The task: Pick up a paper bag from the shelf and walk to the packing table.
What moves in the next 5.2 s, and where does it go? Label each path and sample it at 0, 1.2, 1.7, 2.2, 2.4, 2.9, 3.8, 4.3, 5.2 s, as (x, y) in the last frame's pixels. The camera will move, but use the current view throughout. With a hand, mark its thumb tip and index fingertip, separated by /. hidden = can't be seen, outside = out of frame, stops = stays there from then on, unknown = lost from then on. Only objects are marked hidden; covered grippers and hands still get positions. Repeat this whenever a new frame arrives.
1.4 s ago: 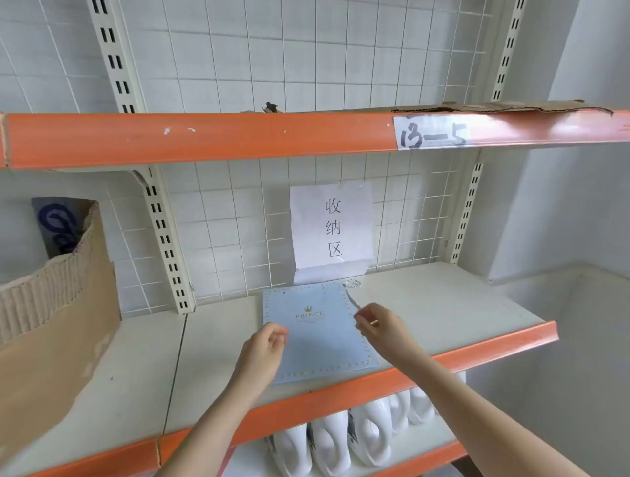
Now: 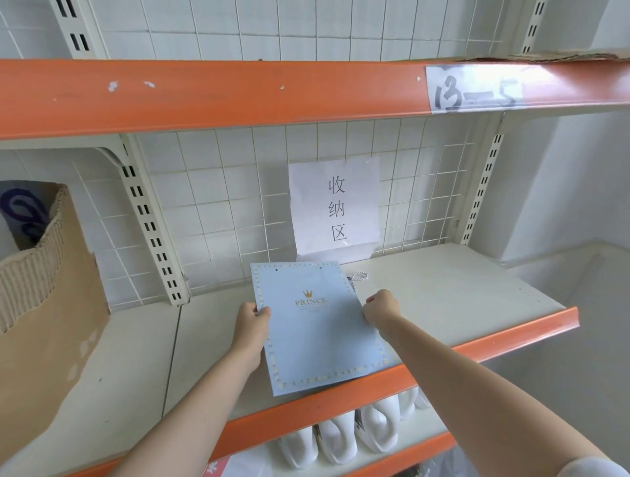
light blue paper bag: (317, 327) outside outside hidden hidden hidden hidden hidden hidden
twisted rope handle with black tips: (355, 280) (492, 436) hidden hidden hidden hidden hidden hidden hidden
left hand: (264, 311)/(261, 317) (319, 416)/(322, 416) outside unknown
right hand: (370, 309)/(370, 307) (495, 473)/outside outside unknown

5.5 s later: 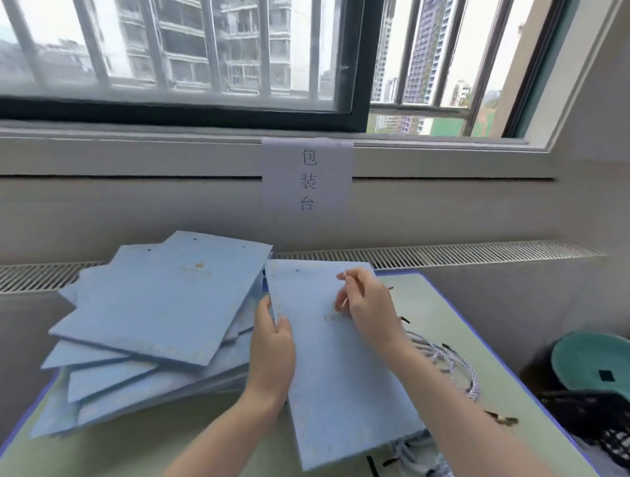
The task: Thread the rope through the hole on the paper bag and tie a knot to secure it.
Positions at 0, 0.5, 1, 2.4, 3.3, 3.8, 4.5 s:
light blue paper bag: (340, 366) (365, 384) (364, 386) (362, 399) (356, 389) (362, 381) (362, 389)
twisted rope handle with black tips: hidden (348, 274) (328, 309) (340, 352) (330, 351) (331, 349) (334, 357)
left hand: (283, 314)/(291, 294) (310, 343)/(325, 324) (314, 346)/(314, 310) (318, 311)/(321, 317) (293, 315)/(309, 298) (300, 308)/(293, 289) (310, 304)/(307, 298)
right hand: (350, 279)/(338, 282) (370, 286)/(354, 272) (342, 311)/(334, 315) (342, 321)/(352, 326) (333, 307)/(329, 307) (330, 297)/(324, 297) (330, 313)/(327, 313)

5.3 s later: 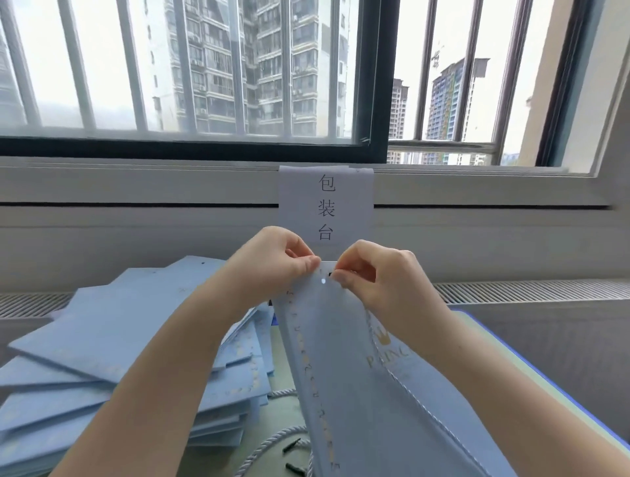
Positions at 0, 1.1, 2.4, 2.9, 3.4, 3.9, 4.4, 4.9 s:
light blue paper bag: (379, 384) (370, 390) (373, 394) (375, 401) (379, 400) (382, 404) (395, 419) (389, 408)
twisted rope handle with black tips: (399, 382) (387, 397) (419, 400) (420, 402) (395, 383) (332, 275) (311, 256) (349, 295)
left hand: (319, 258)/(320, 268) (307, 264)/(309, 272) (305, 283)/(308, 291) (290, 320)/(307, 319) (263, 312)/(274, 316) (252, 311)/(264, 325) (337, 325)/(317, 321) (317, 314)/(315, 317)
right hand: (334, 273)/(337, 276) (334, 284)/(339, 291) (308, 289)/(317, 273) (296, 297)/(297, 274) (306, 314)/(312, 318) (341, 250)/(340, 281) (329, 249)/(312, 267) (384, 267)/(361, 266)

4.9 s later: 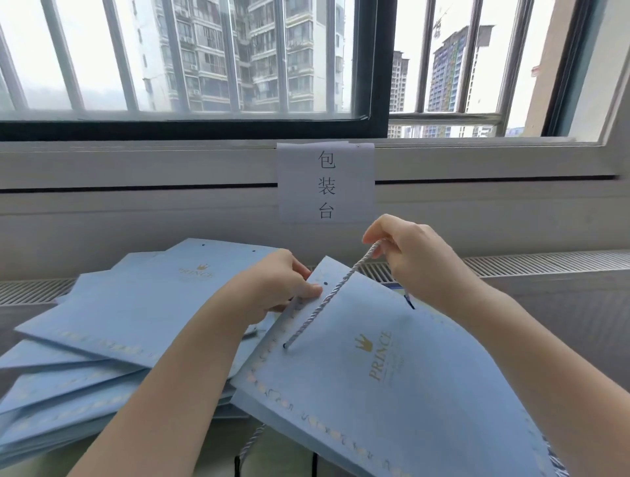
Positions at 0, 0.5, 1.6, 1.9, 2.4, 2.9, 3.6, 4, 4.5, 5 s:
light blue paper bag: (394, 379) (394, 375) (384, 367) (382, 366) (381, 370) (380, 372) (389, 325) (328, 263) (355, 201) (373, 268)
twisted rope handle with black tips: (352, 271) (365, 296) (355, 346) (356, 344) (358, 349) (359, 347) (370, 293) (327, 237) hidden hidden
left hand: (320, 291)/(319, 294) (316, 284)/(320, 293) (314, 272)/(336, 272) (306, 272)/(334, 273) (314, 286)/(326, 290) (302, 281)/(299, 280) (305, 244)/(310, 251) (262, 226)/(270, 230) (235, 168)/(248, 152) (297, 208)/(309, 201)
right hand: (387, 242)/(363, 241) (417, 255)/(397, 263) (336, 255)/(331, 258) (337, 260)/(336, 259) (331, 266)/(327, 264) (332, 261)/(340, 273) (369, 250)/(364, 251) (328, 264)/(322, 246) (424, 183)/(411, 177) (437, 198)/(443, 159)

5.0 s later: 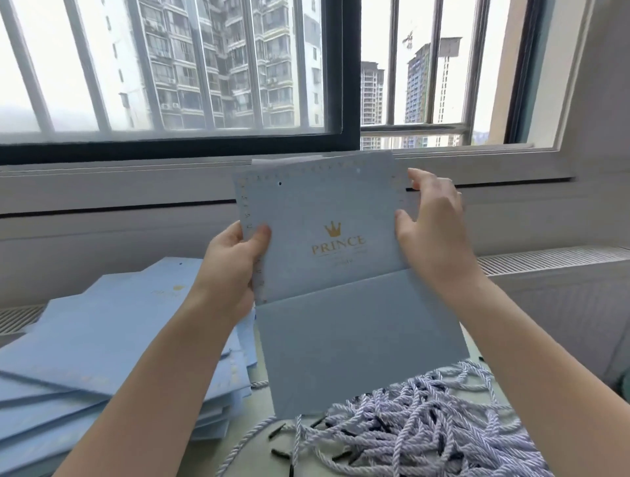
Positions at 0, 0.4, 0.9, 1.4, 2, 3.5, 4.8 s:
light blue paper bag: (345, 280) (365, 286) (368, 326) (364, 347) (395, 358) (400, 411) (403, 416)
twisted rope handle with black tips: hidden hidden hidden (341, 355) (349, 299) (346, 400) (349, 408)
left hand: (268, 226)/(279, 219) (295, 265)/(287, 260) (307, 327)/(305, 322) (310, 322)/(306, 322) (325, 333)/(326, 333) (281, 327)/(294, 310) (289, 327)/(295, 312)
right hand: (401, 210)/(404, 173) (297, 341)/(320, 354) (315, 445)/(331, 431) (347, 308)/(353, 322) (399, 222)/(395, 231) (318, 316)/(301, 321) (315, 325)/(312, 327)

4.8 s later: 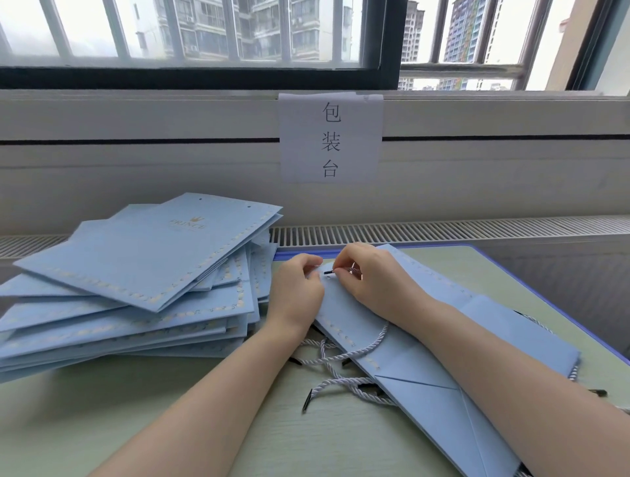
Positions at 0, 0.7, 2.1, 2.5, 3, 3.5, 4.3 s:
light blue paper bag: (423, 359) (423, 353) (434, 351) (429, 347) (436, 350) stops
twisted rope handle with black tips: (369, 347) (372, 350) (383, 343) (380, 342) (376, 217) (389, 200) (377, 210)
left hand: (313, 267)/(320, 254) (300, 260)/(316, 245) (292, 216)/(318, 249) (308, 239)/(300, 265) (311, 252)/(307, 277) (362, 227)/(364, 228) (361, 204)/(366, 231)
right hand: (340, 267)/(337, 269) (333, 261)/(328, 262) (347, 222)/(336, 233) (363, 279)/(377, 292) (399, 164)/(407, 191) (402, 163)/(403, 192) (393, 217)/(396, 233)

